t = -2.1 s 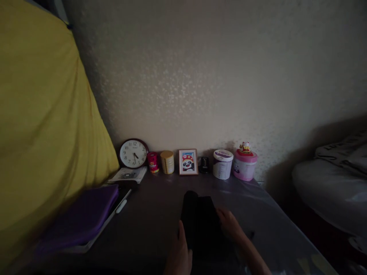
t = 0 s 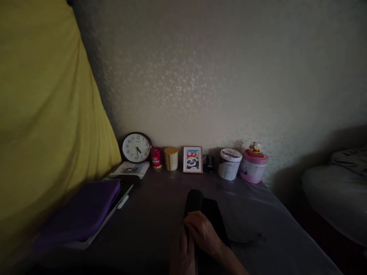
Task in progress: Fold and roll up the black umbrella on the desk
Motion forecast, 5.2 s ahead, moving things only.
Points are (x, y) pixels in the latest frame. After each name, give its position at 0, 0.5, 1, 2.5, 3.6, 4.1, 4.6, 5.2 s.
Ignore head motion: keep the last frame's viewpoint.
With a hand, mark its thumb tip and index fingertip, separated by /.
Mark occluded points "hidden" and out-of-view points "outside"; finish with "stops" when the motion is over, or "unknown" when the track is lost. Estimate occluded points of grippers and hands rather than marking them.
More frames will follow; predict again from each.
left hand: (187, 253)/(190, 230) (187, 261)/(190, 228) (184, 261)/(189, 227) (185, 256)/(185, 233) (186, 261)/(182, 231) (185, 263)/(183, 230) (186, 257)/(182, 230) (186, 258)/(182, 230)
right hand: (190, 223)/(183, 225) (192, 195)/(188, 195) (212, 196)/(211, 192) (187, 209)/(188, 203) (190, 207)/(185, 205) (185, 208)/(181, 211) unknown

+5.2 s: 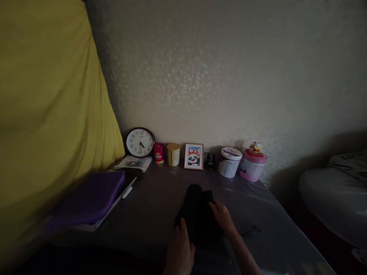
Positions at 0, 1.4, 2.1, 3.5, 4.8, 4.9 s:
right hand: (211, 203)/(209, 203) (185, 203)/(182, 208) (191, 205)/(186, 203) (216, 205)/(212, 208) (189, 194)/(191, 192) (188, 194)/(191, 192)

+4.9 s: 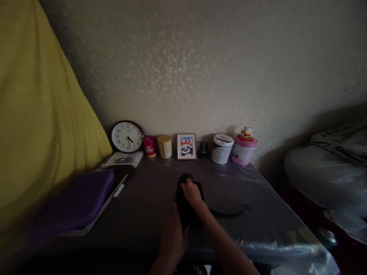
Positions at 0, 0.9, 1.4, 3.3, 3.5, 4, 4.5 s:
black folding umbrella: (187, 203) (187, 202) (188, 201) (197, 201) (198, 201) (198, 201) (201, 203)
right hand: (183, 185)/(186, 182) (191, 185)/(187, 183) (196, 183)/(194, 179) (198, 186)/(202, 180) (200, 186)/(204, 182) (201, 188)/(203, 184) (205, 188)/(201, 187)

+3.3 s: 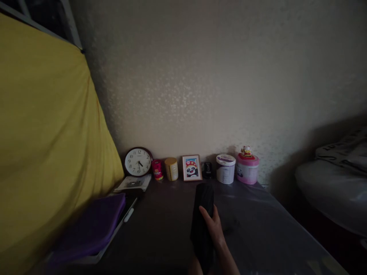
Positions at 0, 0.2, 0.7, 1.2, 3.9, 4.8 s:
black folding umbrella: (202, 223) (203, 222) (204, 224) (206, 224) (205, 231) (200, 227)
right hand: (202, 206)/(206, 201) (204, 206)/(208, 202) (204, 208)/(207, 204) (208, 207)/(205, 208) (199, 217)/(204, 215) (197, 218)/(203, 214)

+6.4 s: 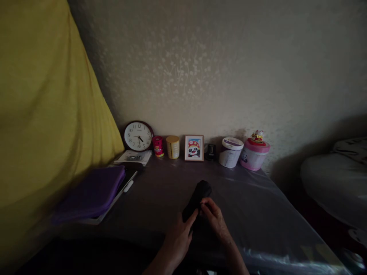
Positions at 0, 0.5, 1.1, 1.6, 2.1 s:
left hand: (189, 231)/(196, 210) (188, 233)/(187, 207) (183, 238)/(187, 211) (178, 238)/(183, 210) (177, 237)/(182, 211)
right hand: (202, 204)/(201, 204) (192, 201)/(191, 202) (195, 200)/(188, 195) (187, 200)/(184, 200) (215, 203)/(213, 208)

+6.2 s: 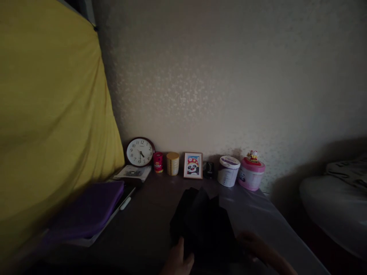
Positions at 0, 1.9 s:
black folding umbrella: (200, 226) (202, 234)
right hand: (237, 240)/(238, 249) (191, 202)/(188, 203)

